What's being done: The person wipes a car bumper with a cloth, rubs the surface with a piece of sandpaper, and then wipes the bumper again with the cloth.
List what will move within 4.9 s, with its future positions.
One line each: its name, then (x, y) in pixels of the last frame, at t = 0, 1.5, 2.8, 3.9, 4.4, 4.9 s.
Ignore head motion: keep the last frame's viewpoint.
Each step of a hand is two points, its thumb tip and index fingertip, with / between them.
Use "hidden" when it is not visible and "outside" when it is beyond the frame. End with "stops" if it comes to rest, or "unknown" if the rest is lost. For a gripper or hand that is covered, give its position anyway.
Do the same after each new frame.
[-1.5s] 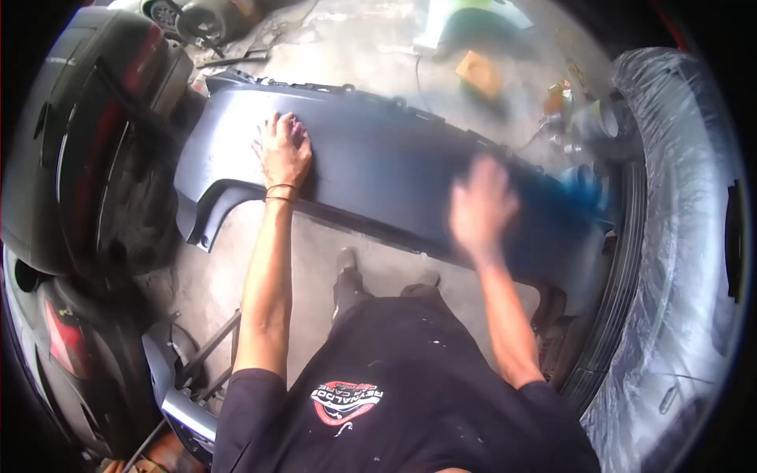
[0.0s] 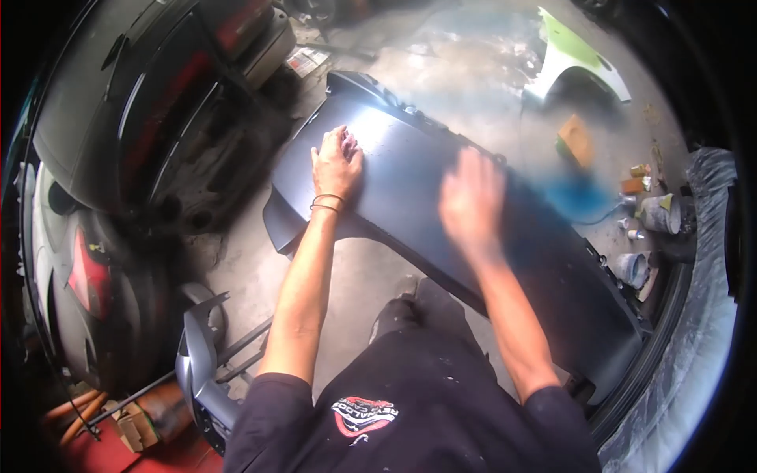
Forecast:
left hand: (357, 154)/(344, 131) (357, 149)/(343, 130) (360, 148)/(345, 127) (557, 286)/(577, 275) (561, 291)/(580, 277) (554, 281)/(574, 268)
right hand: (452, 179)/(465, 156) (513, 223)/(530, 198) (521, 313)/(547, 300) (591, 380)/(604, 380) (592, 383)/(603, 379) (607, 381)/(616, 381)

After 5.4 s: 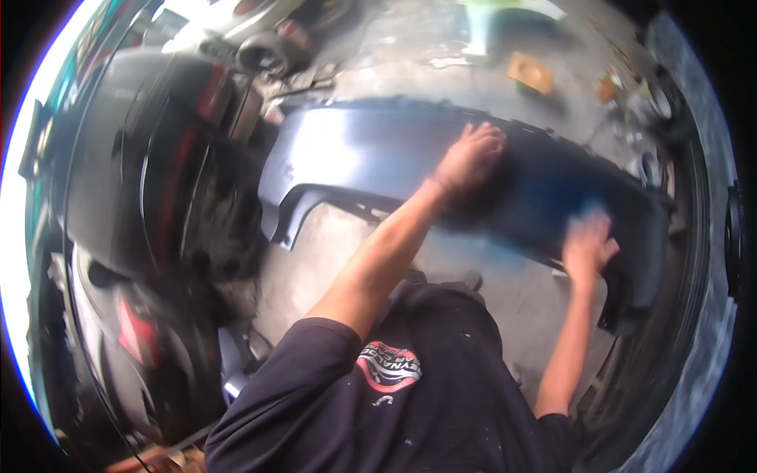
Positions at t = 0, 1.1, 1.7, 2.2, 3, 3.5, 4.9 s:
small pink cloth: hidden (270, 181) (271, 216) (384, 295) (465, 389) (423, 360) (429, 367)
left hand: (489, 156)/(495, 147) (276, 177)/(270, 167) (277, 208)/(269, 199) (389, 295)/(384, 290) (469, 380)/(465, 383) (427, 358)/(422, 355) (433, 363)/(429, 360)
right hand: (575, 224)/(591, 205) (462, 219)/(463, 186) (288, 178)/(283, 165) (484, 220)/(460, 199) (329, 181)/(310, 174) (306, 164)/(293, 156) (300, 137)/(289, 130)

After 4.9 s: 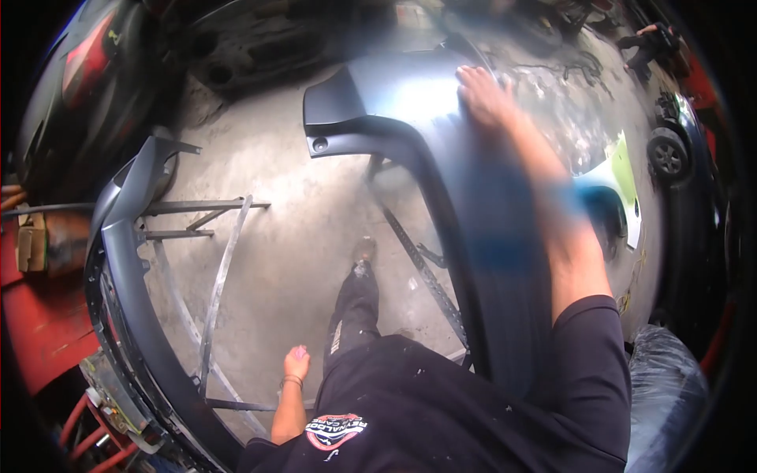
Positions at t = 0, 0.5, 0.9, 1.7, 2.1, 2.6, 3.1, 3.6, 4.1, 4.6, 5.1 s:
small pink cloth: (300, 352) (332, 337) (363, 349) (313, 338) (326, 276) (331, 271) (337, 266) (343, 261) (382, 338) (531, 358) (543, 341)
grey and yellow sandpaper pad: hidden hidden hidden hidden hidden hidden hidden hidden (423, 310) (530, 309) hidden
left hand: (307, 352)/(305, 346) (336, 342)/(333, 330) (370, 357)/(368, 344) (319, 343)/(316, 334) (331, 278)/(322, 252) (377, 176)/(342, 135) (422, 208)/(414, 156) (350, 239)/(348, 220) (410, 282)/(434, 306) (545, 312)/(563, 280) (522, 355)/(534, 331)
right hand: (464, 94)/(462, 73) (498, 343)/(508, 316) (488, 438)/(505, 422) (443, 186)/(463, 151) (463, 296)/(482, 262) (470, 298)/(490, 266) (470, 297)/(489, 265) (477, 318)/(491, 286) (421, 359)/(412, 342) (554, 369)/(549, 342) (539, 335)/(545, 312)

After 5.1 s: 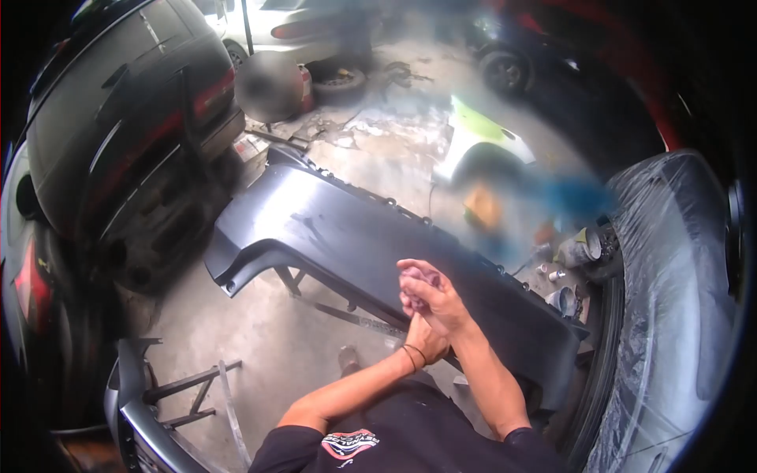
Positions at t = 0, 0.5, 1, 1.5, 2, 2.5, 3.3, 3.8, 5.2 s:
small pink cloth: (419, 284) (415, 266) (554, 340) (553, 338) (553, 337) (519, 331) (498, 308) (368, 233) (372, 233)
left hand: (441, 307)/(441, 287) (437, 328)/(434, 304) (495, 319)/(491, 294) (486, 297)/(478, 275) (454, 271)/(443, 250) (352, 200)/(339, 185) (353, 241)/(342, 217) (265, 226)/(268, 205) (253, 186)/(253, 178)
right hand: (407, 283)/(403, 268) (392, 275)/(400, 270) (542, 341)/(550, 334) (545, 337)/(552, 329) (546, 334)/(554, 327) (511, 325)/(521, 317) (491, 301)/(501, 296) (364, 231)/(372, 219) (364, 231)/(374, 221)

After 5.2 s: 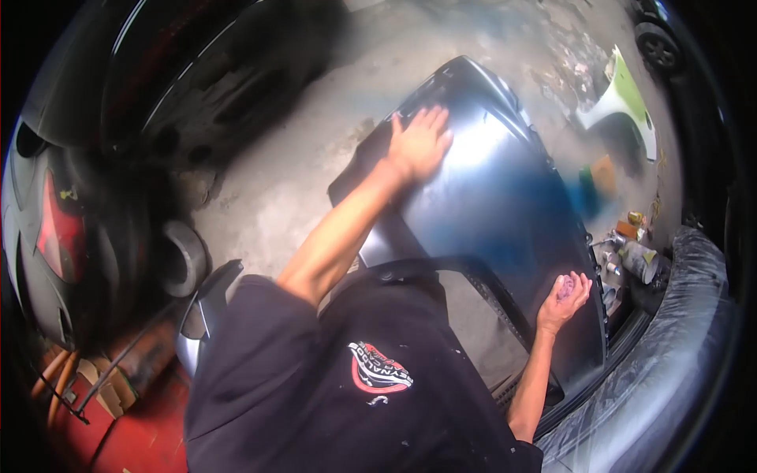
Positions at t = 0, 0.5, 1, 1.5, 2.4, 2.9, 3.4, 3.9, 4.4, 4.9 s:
small pink cloth: (567, 287) (573, 289) (583, 341) (584, 343) (583, 341) (588, 354) (583, 384) (590, 359) (587, 363) (584, 325)
grey and yellow sandpaper pad: hidden hidden hidden hidden hidden hidden (584, 294) (581, 347) (585, 384) (604, 347)
left hand: (448, 139)/(442, 113) (533, 189)/(533, 156) (543, 207)/(555, 182) (540, 197)/(547, 175) (574, 267)/(577, 255) (581, 298)/(583, 288) (588, 294)/(594, 277) (586, 339)/(590, 336) (573, 396)/(606, 383) (558, 294)/(569, 289)
right hand: (561, 278)/(574, 273) (564, 279)/(580, 275) (580, 332)/(589, 333) (580, 335)/(590, 337) (580, 335)/(590, 335) (588, 345)/(592, 343) (585, 376)/(588, 375) (586, 358)/(595, 342) (598, 381)/(598, 369) (599, 343)/(606, 336)

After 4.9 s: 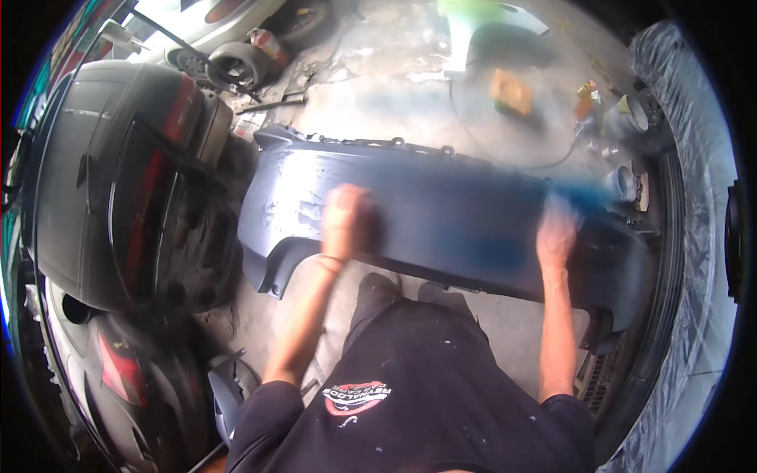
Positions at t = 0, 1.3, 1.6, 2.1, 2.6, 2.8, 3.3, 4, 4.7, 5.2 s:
small pink cloth: (358, 203) (263, 174) (264, 176) (265, 175) (312, 182) hidden hidden hidden hidden hidden
grey and yellow sandpaper pad: (561, 207) hidden (400, 223) (492, 244) (565, 273) (501, 261) (618, 305) (636, 317) (633, 314) (636, 293)
left hand: (365, 207)/(365, 193) (283, 176)/(278, 167) (283, 177)/(277, 168) (284, 177)/(279, 168) (327, 184)/(325, 172) (446, 218)/(452, 205) (552, 231)/(560, 215) (549, 228)/(560, 214) (541, 224)/(554, 210) (553, 221)/(561, 205)
right hand: (548, 210)/(548, 194) (517, 226)/(525, 209) (397, 238)/(397, 216) (492, 256)/(494, 235) (547, 281)/(552, 265) (496, 275)/(503, 259) (613, 309)/(623, 299) (633, 320)/(637, 313) (627, 318)/(634, 306) (637, 298)/(639, 284)

